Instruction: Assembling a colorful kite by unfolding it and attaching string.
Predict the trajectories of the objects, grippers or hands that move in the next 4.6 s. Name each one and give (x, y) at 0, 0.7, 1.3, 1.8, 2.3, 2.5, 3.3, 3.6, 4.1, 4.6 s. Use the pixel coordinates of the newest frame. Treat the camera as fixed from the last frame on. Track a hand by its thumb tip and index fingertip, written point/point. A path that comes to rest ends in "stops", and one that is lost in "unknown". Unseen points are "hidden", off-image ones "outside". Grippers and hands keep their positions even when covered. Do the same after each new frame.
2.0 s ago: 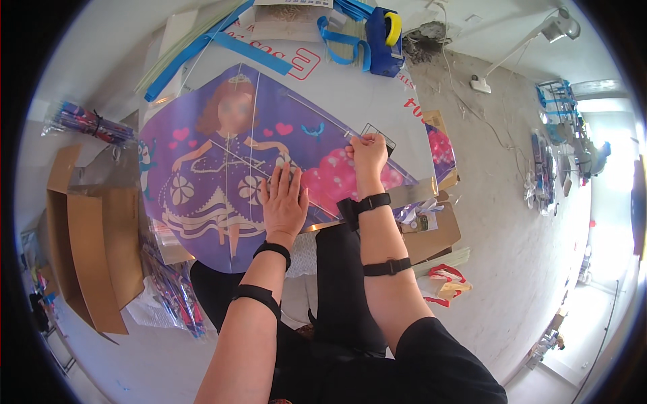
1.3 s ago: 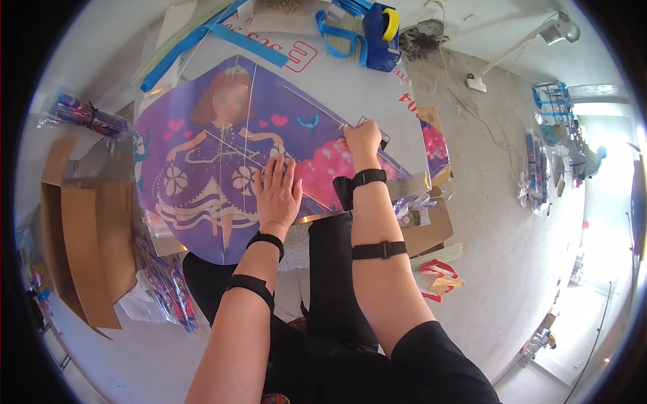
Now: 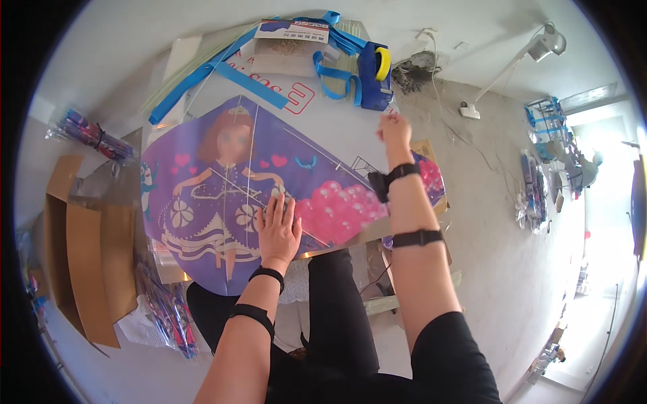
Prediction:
right hand: (374, 118)/(377, 123) (383, 89)/(385, 91) (377, 119)/(379, 118) (340, 159)/(338, 156) (335, 162)/(343, 158) (333, 161)/(343, 160) (334, 164)/(336, 162) (334, 164)/(334, 160) (335, 160)/(333, 161) (334, 155)/(332, 156)

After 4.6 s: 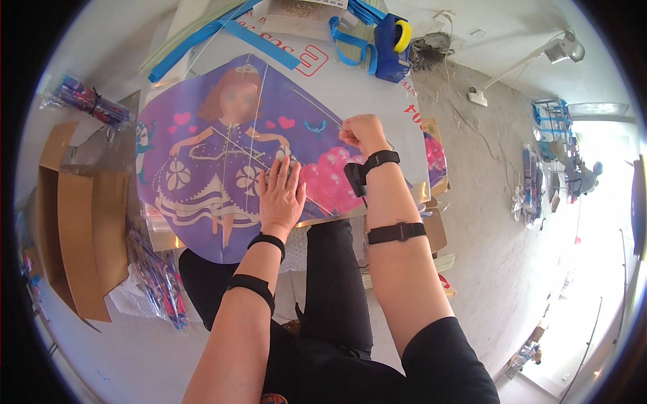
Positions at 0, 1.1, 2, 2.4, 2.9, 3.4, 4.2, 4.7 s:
purple princess kite: (250, 158) (250, 158) (250, 158) (250, 158) (250, 158) (240, 155) (265, 153) (259, 154)
thin white kite rod: (268, 171) (268, 171) (268, 171) (268, 171) (268, 171) (268, 171) (288, 167) (214, 168)
left hand: (301, 185)/(296, 164) (302, 185)/(298, 164) (278, 174)/(269, 147) (204, 252)/(208, 231) (204, 297)/(226, 280) (219, 277)/(241, 263) (278, 181)/(266, 178) (236, 220)/(236, 223)
right hand: (344, 122)/(342, 123) (343, 151)/(340, 130) (349, 212)/(353, 193) (398, 236)/(401, 227) (382, 229)/(385, 220) (321, 194)/(328, 172) (339, 195)/(345, 187) (374, 177)/(371, 172)

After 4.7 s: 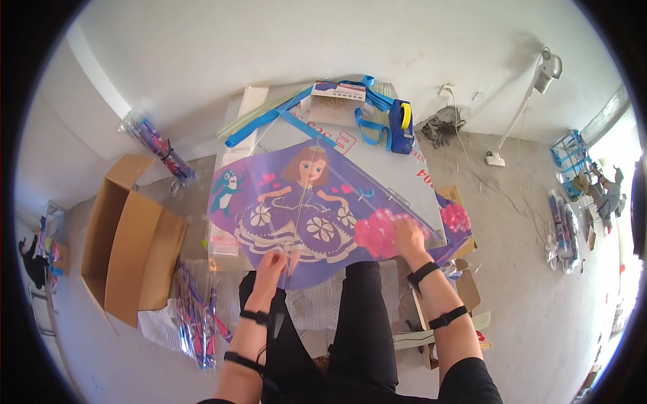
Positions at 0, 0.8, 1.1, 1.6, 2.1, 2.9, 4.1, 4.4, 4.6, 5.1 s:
purple princess kite: (307, 209) (308, 208) (310, 206) (307, 205) (311, 205) (350, 227) (357, 238) (349, 239) stops
thin white kite rod: (276, 207) (245, 228) (257, 236) (257, 248) (257, 240) (253, 234) (281, 199) (314, 208) (315, 202) (311, 204)
left hand: (285, 257)/(285, 260) (262, 273)/(263, 277) (272, 271)/(272, 275) (275, 271)/(277, 275) (274, 270)/(275, 274) (273, 270)/(275, 274) (285, 252)/(283, 255) (275, 231)/(273, 231) (271, 227)/(269, 229) (301, 221)/(301, 206)
right hand: (397, 230)/(395, 227) (429, 234)/(441, 226) (432, 232)/(437, 229) (428, 233)/(431, 235) (425, 238)/(423, 243) (463, 241)/(465, 242) (386, 255)/(384, 236) (380, 228)/(378, 213) (368, 200)/(367, 187) (370, 200)/(368, 181)

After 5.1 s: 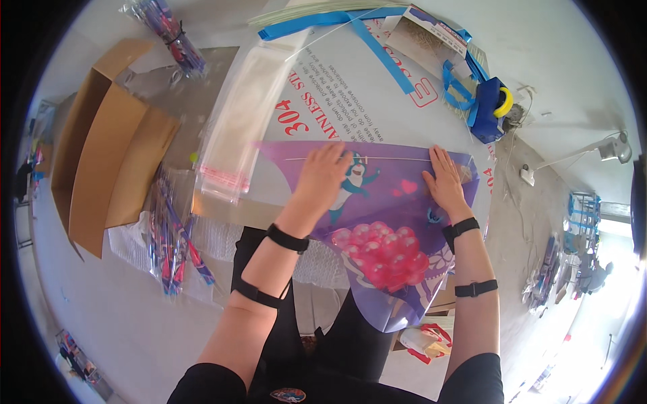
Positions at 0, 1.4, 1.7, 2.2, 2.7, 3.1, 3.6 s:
thin white kite rod: (364, 157) (353, 151) stops
left hand: (337, 169)/(344, 151) (355, 159)/(354, 149) stops
right hand: (425, 173)/(432, 150) (420, 161)/(423, 157) (421, 161)/(425, 158) (419, 160)/(422, 158) stops

